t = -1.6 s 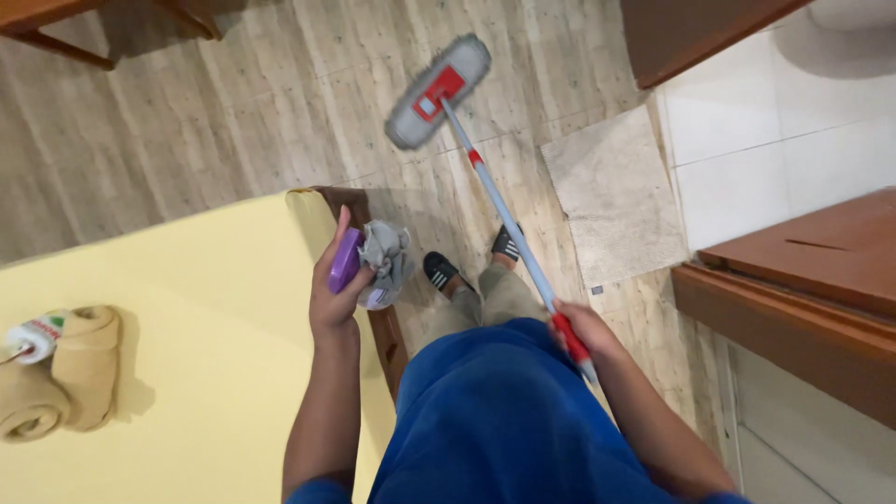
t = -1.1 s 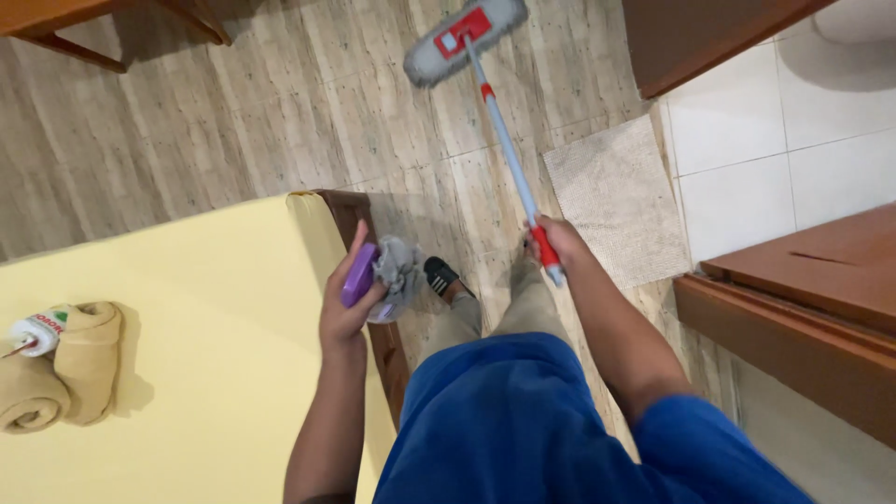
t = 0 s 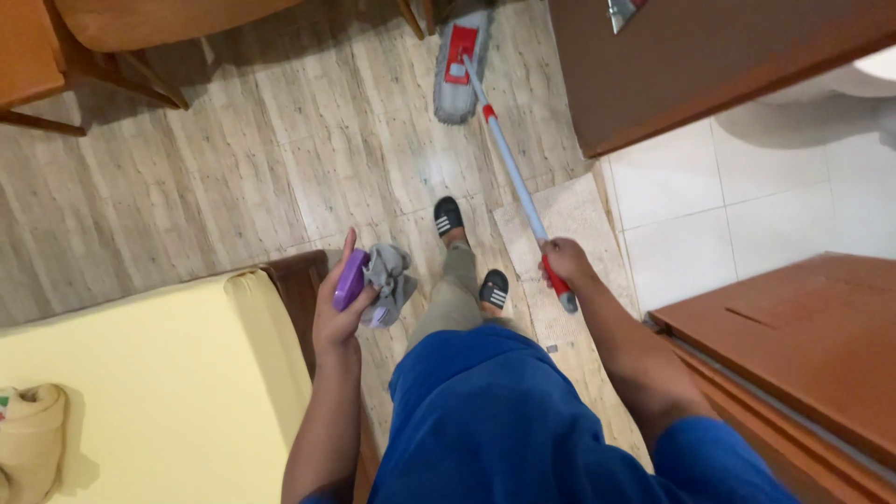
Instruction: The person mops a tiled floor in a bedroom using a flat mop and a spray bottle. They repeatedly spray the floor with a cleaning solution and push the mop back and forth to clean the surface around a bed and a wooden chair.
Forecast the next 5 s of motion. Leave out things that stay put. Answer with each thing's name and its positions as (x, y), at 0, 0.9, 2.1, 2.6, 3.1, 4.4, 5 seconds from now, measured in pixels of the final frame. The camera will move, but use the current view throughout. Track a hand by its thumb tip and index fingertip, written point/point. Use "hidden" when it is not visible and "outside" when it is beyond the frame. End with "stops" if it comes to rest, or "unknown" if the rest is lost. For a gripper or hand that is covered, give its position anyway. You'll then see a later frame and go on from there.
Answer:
flat mop with gray and red handle: (490, 113) (500, 15) (503, 26) (547, 156) (542, 116) (536, 149) (515, 121)
spray bottle with purple trigger head: (358, 290) (333, 204) (342, 231) (422, 292) (399, 365) (411, 308) (411, 226)
gray cleaning cloth: (388, 277) (363, 192) (369, 216) (450, 278) (429, 349) (446, 299) (444, 225)
left hand: (382, 286)/(363, 249) (356, 203)/(325, 158) (364, 229)/(330, 187) (444, 292)/(418, 247) (422, 363)/(400, 327) (440, 311)/(424, 271) (437, 235)/(427, 175)
right hand: (540, 241)/(540, 250) (537, 162)/(526, 180) (537, 166)/(527, 188) (598, 285)/(582, 304) (570, 246)/(561, 256) (557, 271)/(546, 283) (528, 235)/(521, 252)

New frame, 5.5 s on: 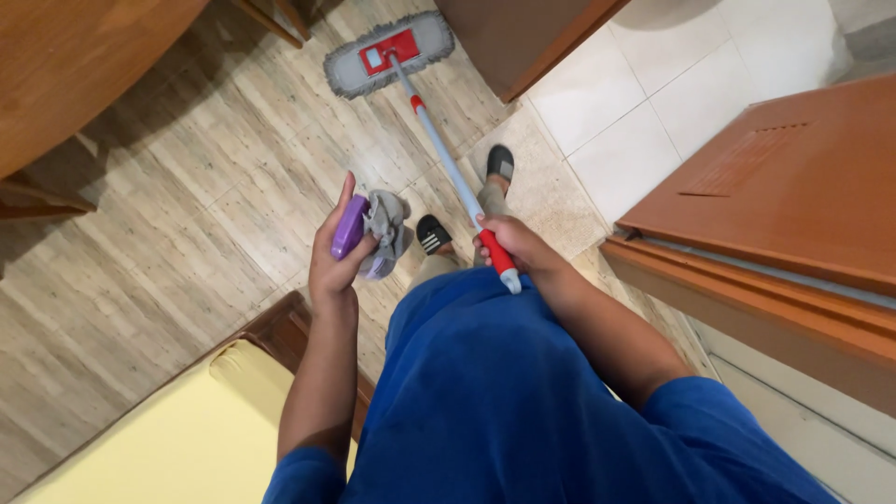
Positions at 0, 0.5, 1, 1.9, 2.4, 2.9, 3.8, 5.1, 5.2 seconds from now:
flat mop with gray and red handle: (417, 104) (432, 129) (495, 226) (442, 289) (406, 304) (395, 348) (485, 469) (485, 496) (483, 500)
spray bottle with purple trigger head: (357, 238) (371, 288) (435, 364) (413, 497) outside outside outside outside outside
gray cleaning cloth: (385, 225) (396, 269) (456, 343) (428, 474) outside outside outside outside outside
left hand: (381, 238)/(352, 182) (393, 283)/(359, 238) (459, 355)/(425, 326) (432, 481)/(395, 471) outside outside outside outside/(371, 502) outside/(372, 503)
right hand: (474, 217)/(472, 230) (516, 244)/(512, 255) (595, 330)/(592, 343) (540, 375)/(541, 385) (496, 384)/(500, 394) (491, 416)/(494, 421) outside/(560, 487) outside outside

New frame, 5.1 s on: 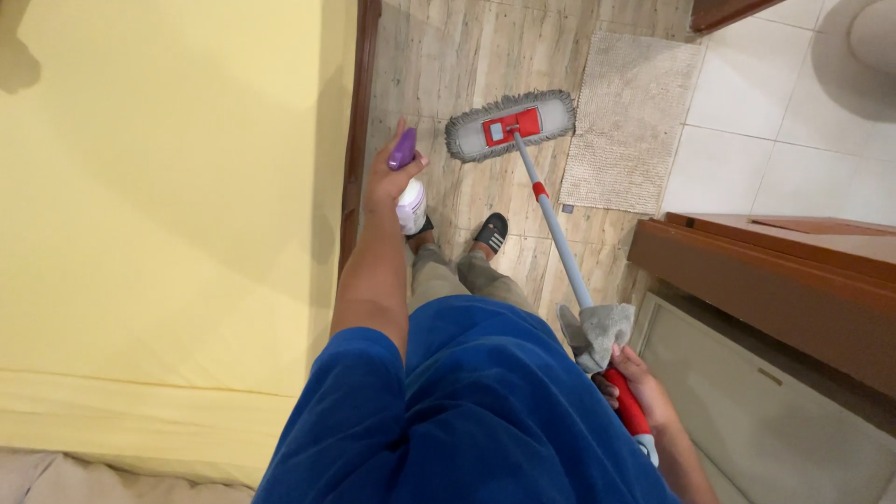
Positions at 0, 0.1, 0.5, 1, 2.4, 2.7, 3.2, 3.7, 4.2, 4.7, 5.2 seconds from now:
flat mop with gray and red handle: (539, 190) (537, 189) (533, 185) (531, 181) (547, 254) (562, 278) (553, 291) (544, 231) (531, 275) (521, 228) (503, 248)
spray bottle with purple trigger head: (407, 182) (409, 181) (407, 181) (403, 181) (439, 275) (509, 386) (490, 395) (432, 398) (423, 387) (398, 399) (415, 385)
gray cleaning cloth: (598, 333) (592, 331) (581, 325) (563, 311) (522, 328) (541, 351) (525, 381) (464, 379) (454, 370) (429, 378) (443, 364)
left hand: (425, 161)/(400, 118) (427, 160)/(404, 116) (425, 158)/(404, 117) (421, 161)/(397, 121) (461, 260)/(442, 220) (538, 393)/(528, 334) (514, 393)/(514, 353) (454, 392)/(447, 353) (439, 385)/(435, 347) (416, 396)/(408, 359) (434, 382)/(421, 344)
right hand: (611, 347)/(603, 354) (607, 345)/(597, 351) (596, 340)/(584, 345) (579, 327)/(573, 330) (536, 342)/(531, 331) (545, 349)/(537, 339) (547, 392)/(549, 367) (542, 339)/(543, 321) (515, 405)/(508, 395) (517, 334)/(512, 334) (509, 382)/(506, 374)

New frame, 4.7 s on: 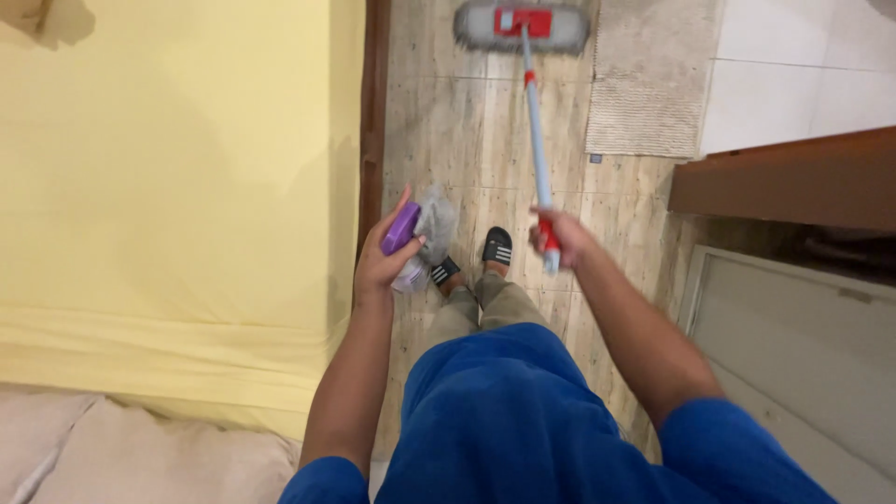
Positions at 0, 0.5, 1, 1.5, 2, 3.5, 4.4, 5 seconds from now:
flat mop with gray and red handle: (531, 80) (514, 109) (475, 48) (449, 182) (403, 129) (447, 318) (450, 395) (436, 340)
spray bottle with purple trigger head: (405, 246) (422, 233) (408, 262) (386, 285) (331, 355) (409, 404) (388, 424) (386, 473)
gray cleaning cloth: (437, 224) (451, 209) (434, 237) (412, 259) (356, 326) (430, 379) (412, 405) (410, 451)
left hand: (424, 246)/(412, 199) (443, 230)/(426, 184) (428, 252)/(407, 211) (407, 276)/(385, 235) (353, 343)/(328, 305) (423, 395)/(401, 361) (406, 418)/(395, 380) (402, 459)/(390, 429)
right hand: (537, 208)/(532, 215) (532, 262)/(530, 262) (504, 177)/(504, 180) (513, 325)/(516, 324) (454, 245)/(457, 248) (529, 432)/(527, 436) outside (471, 431)/(467, 438)

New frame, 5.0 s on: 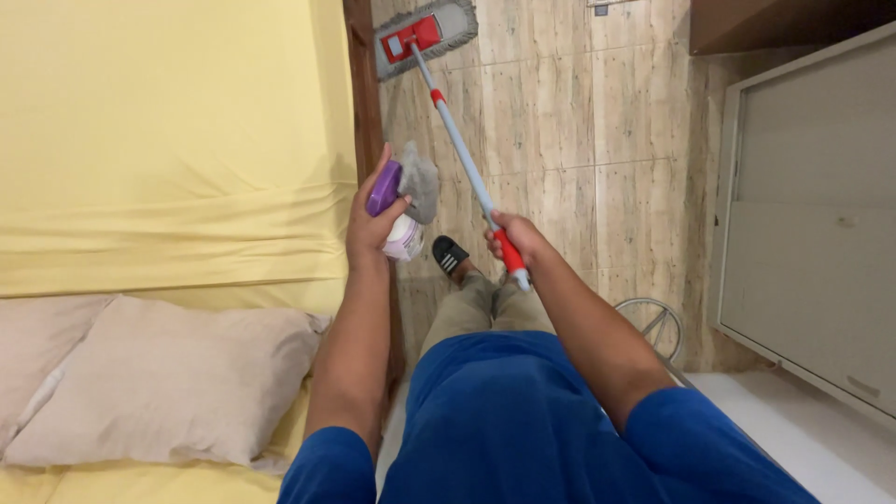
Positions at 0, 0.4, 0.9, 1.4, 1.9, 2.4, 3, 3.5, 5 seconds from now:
flat mop with gray and red handle: (437, 98) (509, 193) (469, 65) outside (564, 111) (579, 136) (630, 129) (620, 209) (707, 39)
spray bottle with purple trigger head: (395, 213) (442, 221) (423, 216) (397, 167) (474, 188) (480, 250) (480, 254) (477, 245) outside
gray cleaning cloth: (419, 183) (467, 196) (447, 187) (422, 138) (506, 165) (514, 232) (515, 241) (515, 236) (636, 12)
left hand: (411, 198)/(390, 150) (457, 213)/(439, 165) (438, 206)/(418, 159) (414, 160)/(396, 106) (492, 183)/(484, 127) (496, 248)/(496, 202) (499, 254)/(506, 207) (495, 248)/(507, 197) (611, 25)/outside
right hand: (493, 211)/(489, 225) (587, 328)/(583, 336) (504, 183)/(501, 191) (525, 105)/(517, 117) (563, 243)/(550, 252) (572, 268)/(562, 273) (598, 246)/(587, 251) (573, 336)/(560, 340) (646, 110)/(630, 111)

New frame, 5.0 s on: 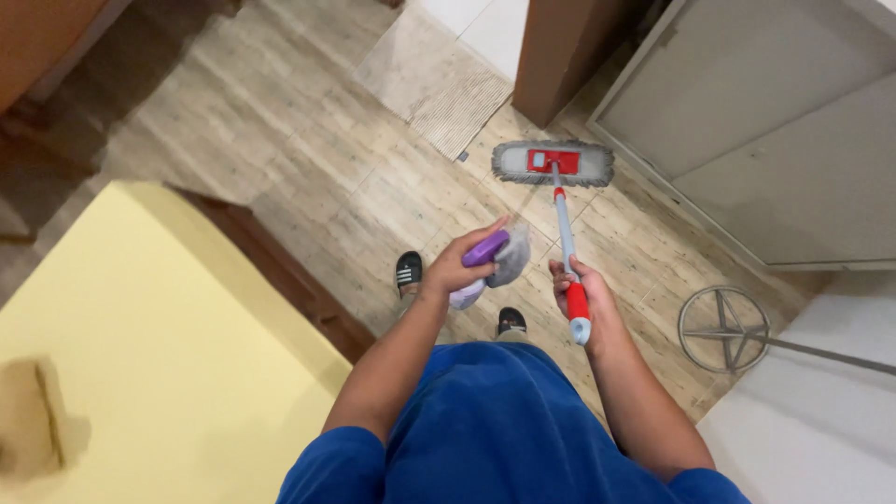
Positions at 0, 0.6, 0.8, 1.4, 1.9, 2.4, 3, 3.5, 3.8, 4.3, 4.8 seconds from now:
flat mop with gray and red handle: (560, 195) (516, 161) (511, 179) (503, 272) (508, 235) (522, 220) (507, 210) (489, 190) (488, 184) (494, 179) (501, 166)
spray bottle with purple trigger head: (475, 266) (421, 206) (419, 182) (438, 184) (473, 140) (481, 126) (458, 147) (396, 199) (378, 147) (349, 89) (332, 78)
gray cleaning cloth: (512, 255) (457, 233) (450, 251) (422, 347) (416, 306) (445, 278) (446, 240) (408, 228) (384, 161) (370, 108) (350, 101)
left hand: (505, 270)/(506, 226) (445, 223)/(471, 191) (435, 194)/(463, 157) (462, 190)/(483, 155) (493, 147)/(519, 115) (500, 134)/(526, 105) (464, 172)/(494, 152) (397, 221)/(434, 196) (385, 164)/(416, 137) (361, 111)/(390, 85) (344, 102)/(381, 73)
right hand: (567, 257)/(557, 266) (467, 248)/(469, 248) (449, 267)/(455, 266) (414, 363)/(421, 360) (407, 321)/(416, 319) (433, 295)/(442, 291) (437, 257)/(442, 252) (433, 243)/(429, 242) (421, 239)/(413, 240) (409, 229)/(406, 232) (405, 223)/(407, 230)

